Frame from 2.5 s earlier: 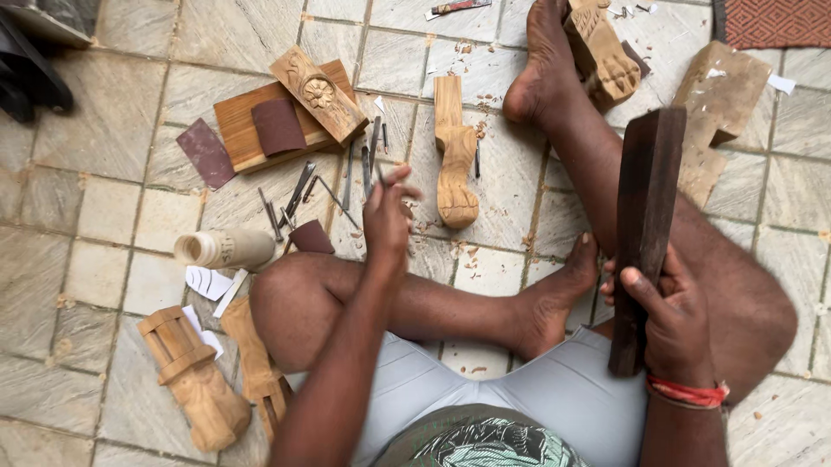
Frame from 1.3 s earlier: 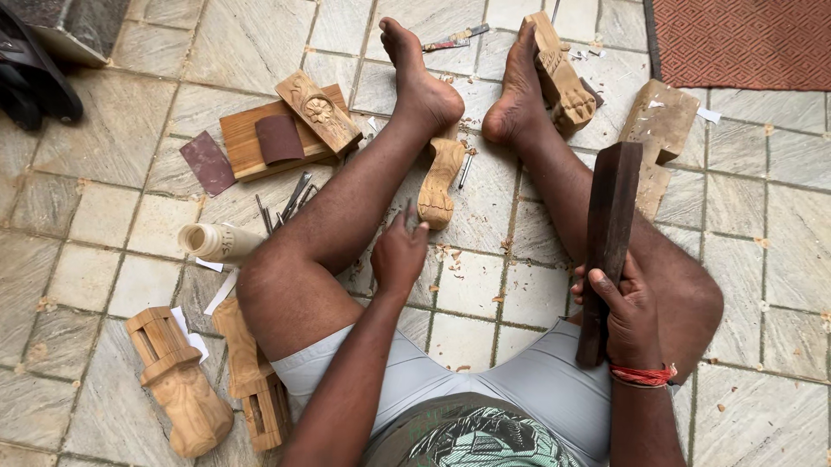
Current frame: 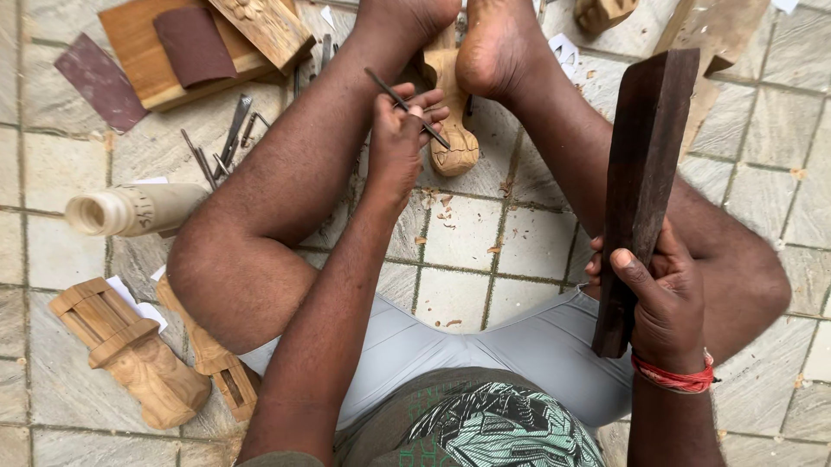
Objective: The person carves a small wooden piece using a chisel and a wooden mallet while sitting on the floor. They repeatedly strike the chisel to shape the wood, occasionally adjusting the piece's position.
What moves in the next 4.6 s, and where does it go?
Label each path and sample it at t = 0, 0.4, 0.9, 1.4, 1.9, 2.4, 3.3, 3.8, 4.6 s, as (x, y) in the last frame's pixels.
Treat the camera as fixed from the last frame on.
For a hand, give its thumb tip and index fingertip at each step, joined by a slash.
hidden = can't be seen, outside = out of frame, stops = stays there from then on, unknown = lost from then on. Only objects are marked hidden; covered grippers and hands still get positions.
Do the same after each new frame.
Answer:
dark wooden mallet: (643, 197) (603, 162) (525, 78) (540, 60) (545, 54) (521, 72) (509, 82) (577, 102) (596, 140)
thin dark metal chisel: (408, 109) (427, 119) (439, 111) (447, 115) (446, 117) (437, 120) (458, 121) (471, 122) (479, 134)
left hand: (413, 100)/(413, 87) (444, 133)/(434, 112) (449, 129)/(442, 109) (456, 134)/(447, 117) (455, 136)/(448, 119) (448, 133)/(443, 118) (463, 140)/(459, 123) (466, 145)/(464, 131) (465, 154)/(469, 142)
right hand: (618, 252)/(627, 207) (580, 233)/(596, 179) (544, 135)/(547, 43) (513, 94)/(526, 42) (529, 87)/(547, 35) (525, 118)/(525, 19) (539, 120)/(533, 41) (586, 158)/(595, 75) (569, 197)/(607, 112)

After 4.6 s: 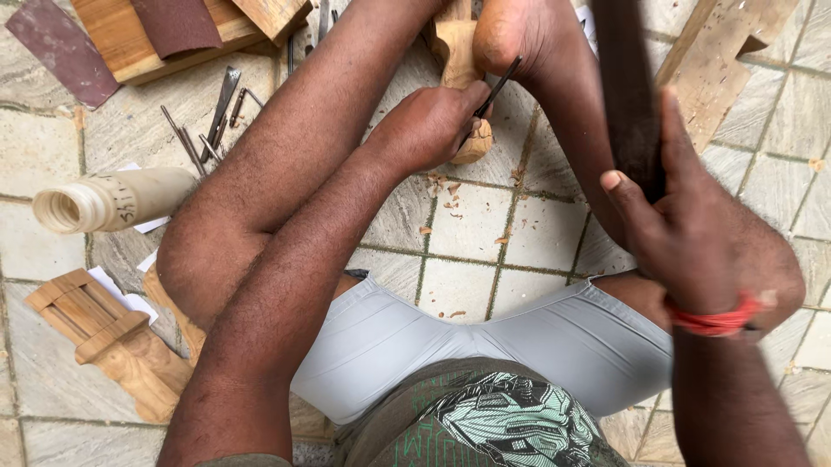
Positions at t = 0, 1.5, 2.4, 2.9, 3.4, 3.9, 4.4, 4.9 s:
dark wooden mallet: (632, 117) (647, 168) (606, 30) (570, 42) (542, 133) (559, 137) (618, 122) (655, 143)
thin dark metal chisel: (491, 99) (510, 86) (451, 69) (445, 90) (441, 120) (440, 109) (395, 75) (492, 57)
left hand: (473, 122)/(479, 107) (485, 93)/(491, 92) (453, 99)/(444, 84) (449, 112)/(439, 101) (448, 122)/(436, 109) (447, 119)/(434, 109) (428, 99)/(422, 87) (485, 81)/(490, 64)
right hand: (593, 179)/(650, 86) (587, 221)/(653, 156) (582, 116)/(626, 1) (567, 122)/(596, 6) (544, 156)/(527, 91) (555, 165)/(538, 97) (588, 197)/(644, 111) (622, 199)/(671, 132)

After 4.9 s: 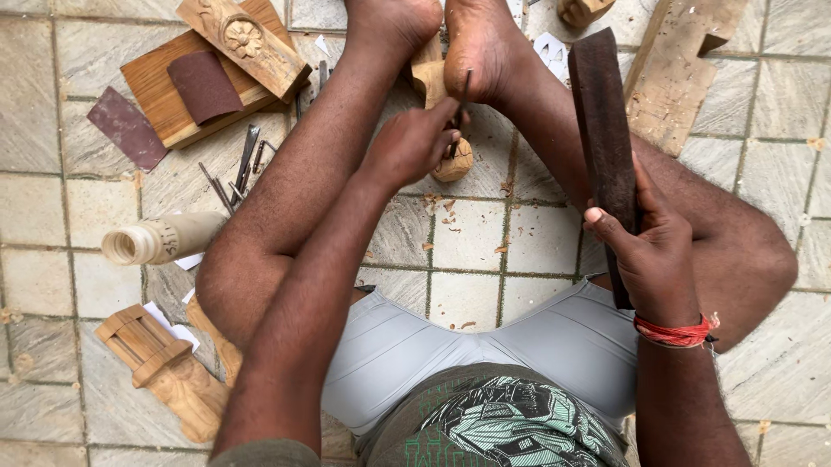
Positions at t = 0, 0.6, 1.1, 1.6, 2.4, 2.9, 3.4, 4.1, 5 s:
dark wooden mallet: (608, 162) (589, 119) (548, 95) (546, 66) (510, 70) (485, 108) (466, 86) (497, 157) (539, 113)
thin dark metal chisel: (460, 113) (471, 112) (455, 106) (448, 107) (434, 120) (428, 139) (420, 142) (422, 170) (422, 120)
left hand: (457, 133)/(460, 118) (461, 133)/(456, 121) (447, 123)/(447, 121) (443, 133)/(438, 124) (435, 143)/(428, 132) (431, 148)/(426, 142) (430, 159)/(424, 153) (432, 170)/(418, 159) (434, 137)/(423, 124)
right hand: (588, 215)/(622, 150) (560, 172)/(591, 108) (552, 147)/(565, 72) (545, 125)/(552, 47) (531, 118)/(518, 42) (504, 128)/(475, 61) (500, 134)/(468, 70) (514, 174)/(465, 134) (537, 166)/(557, 79)

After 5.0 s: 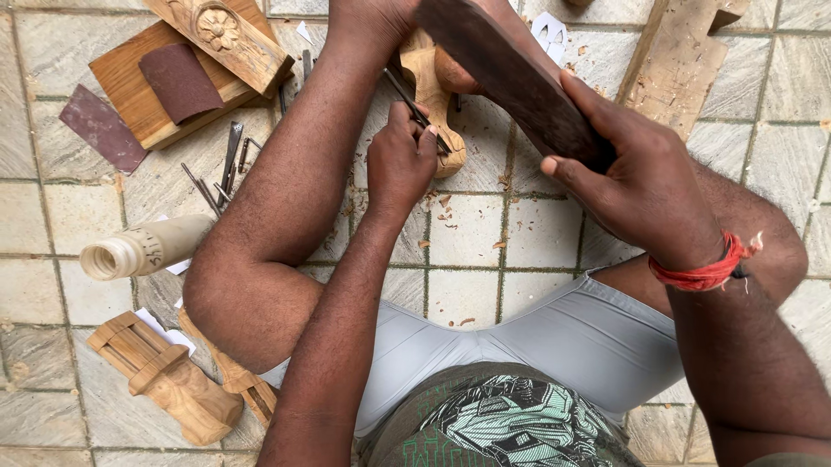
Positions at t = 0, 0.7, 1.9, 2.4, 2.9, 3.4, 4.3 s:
dark wooden mallet: (545, 110) (540, 37) (581, 112) (554, 141) (545, 159) (593, 150) (563, 91)
thin dark metal chisel: (417, 110) (439, 104) (472, 117) (478, 129) (472, 137) (460, 99) (480, 93)
left hand: (430, 128)/(419, 114) (441, 129)/(435, 113) (439, 140)/(460, 120) (452, 145)/(462, 136) (457, 157)/(458, 146) (460, 121)/(460, 103) (466, 122)/(465, 106)
right hand: (542, 168)/(566, 73) (532, 83)/(526, 12) (555, 173)/(591, 92) (545, 199)/(579, 115) (545, 216)/(578, 145) (570, 207)/(622, 140) (560, 156)/(581, 86)

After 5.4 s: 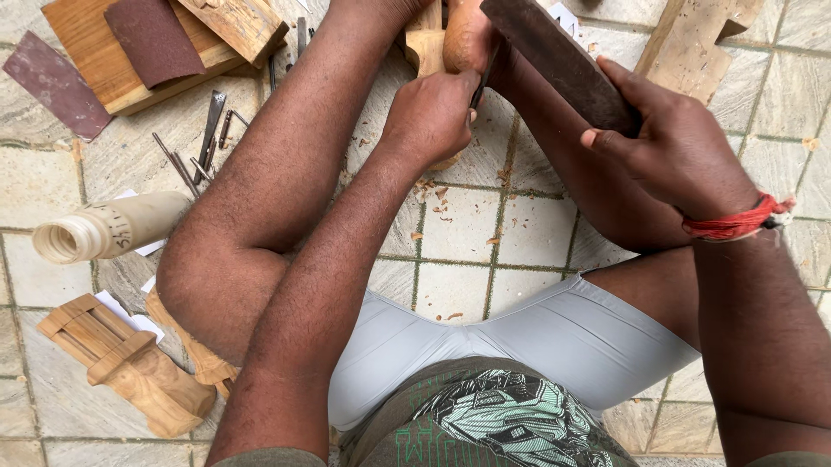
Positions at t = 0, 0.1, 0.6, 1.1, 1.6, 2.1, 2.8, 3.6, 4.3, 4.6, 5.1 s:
dark wooden mallet: (584, 80) (594, 70) (570, 67) (538, 65) (545, 61) (529, 82) (547, 121) (599, 159) (828, 288) outside (749, 230)
thin dark metal chisel: (480, 86) (480, 79) (465, 81) (453, 96) (450, 97) (449, 102) (477, 109) (498, 150) (430, 227) (427, 236) (513, 104)
small carved wooden paw leg: (430, 65) (430, 65) (430, 65) (430, 65) (430, 65) (430, 65) (430, 65) (430, 65) (430, 65) (430, 65) (471, 25)
left hand: (460, 111)/(465, 97) (460, 111)/(464, 96) (464, 112)/(460, 101) (462, 120)/(455, 108) (462, 122)/(456, 109) (462, 121)/(455, 111) (465, 128)/(463, 114) (462, 152)/(471, 139) (397, 199)/(400, 187) (387, 170)/(385, 163) (415, 63)/(424, 51)
right hand: (588, 135)/(611, 56) (584, 130)/(608, 48) (576, 125)/(591, 32) (571, 113)/(571, 24) (558, 115)/(556, 41) (554, 142)/(550, 55) (560, 178)/(585, 97) (584, 218)/(633, 149) (811, 293)/outside (770, 289)/(800, 277) (695, 265)/(777, 217)

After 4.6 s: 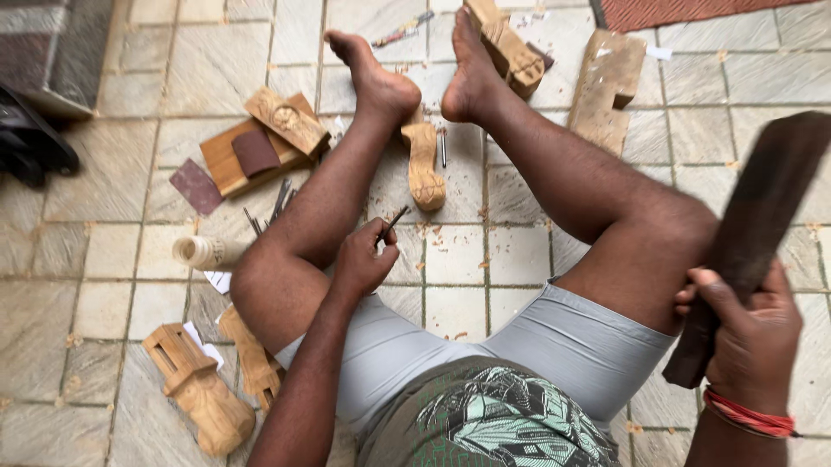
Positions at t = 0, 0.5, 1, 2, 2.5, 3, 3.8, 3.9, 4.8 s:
dark wooden mallet: (747, 246) (659, 233) (660, 236) (661, 224) (674, 245) (685, 258) (635, 231) (641, 232) (587, 222)
thin dark metal chisel: (388, 227) (462, 170) (456, 180) (446, 197) (382, 173) (394, 178) stops
small carved wooden paw leg: (423, 158) (435, 144) (442, 173) (427, 196) (411, 230) stops
flat steel chisel: hidden hidden hidden (348, 191) (348, 191) (336, 192) (377, 194) (377, 194) hidden
slim steel gouge: hidden hidden hidden (325, 183) (325, 183) (325, 183) hidden hidden (393, 154)
left hand: (393, 239)/(392, 235) (413, 178)/(419, 170) (421, 176)/(422, 157) (439, 219)/(417, 209) (404, 197)/(396, 210) (357, 214)/(337, 220) (348, 197)/(342, 202) (342, 197)/(340, 200) (404, 182)/(403, 169)
right hand: (701, 278)/(723, 265) (631, 269)/(677, 221) (641, 268)/(677, 224) (629, 246)/(661, 211) (643, 280)/(684, 253) (658, 287)/(679, 289) (611, 263)/(649, 234) (613, 262)/(650, 236) (565, 259)/(589, 217)

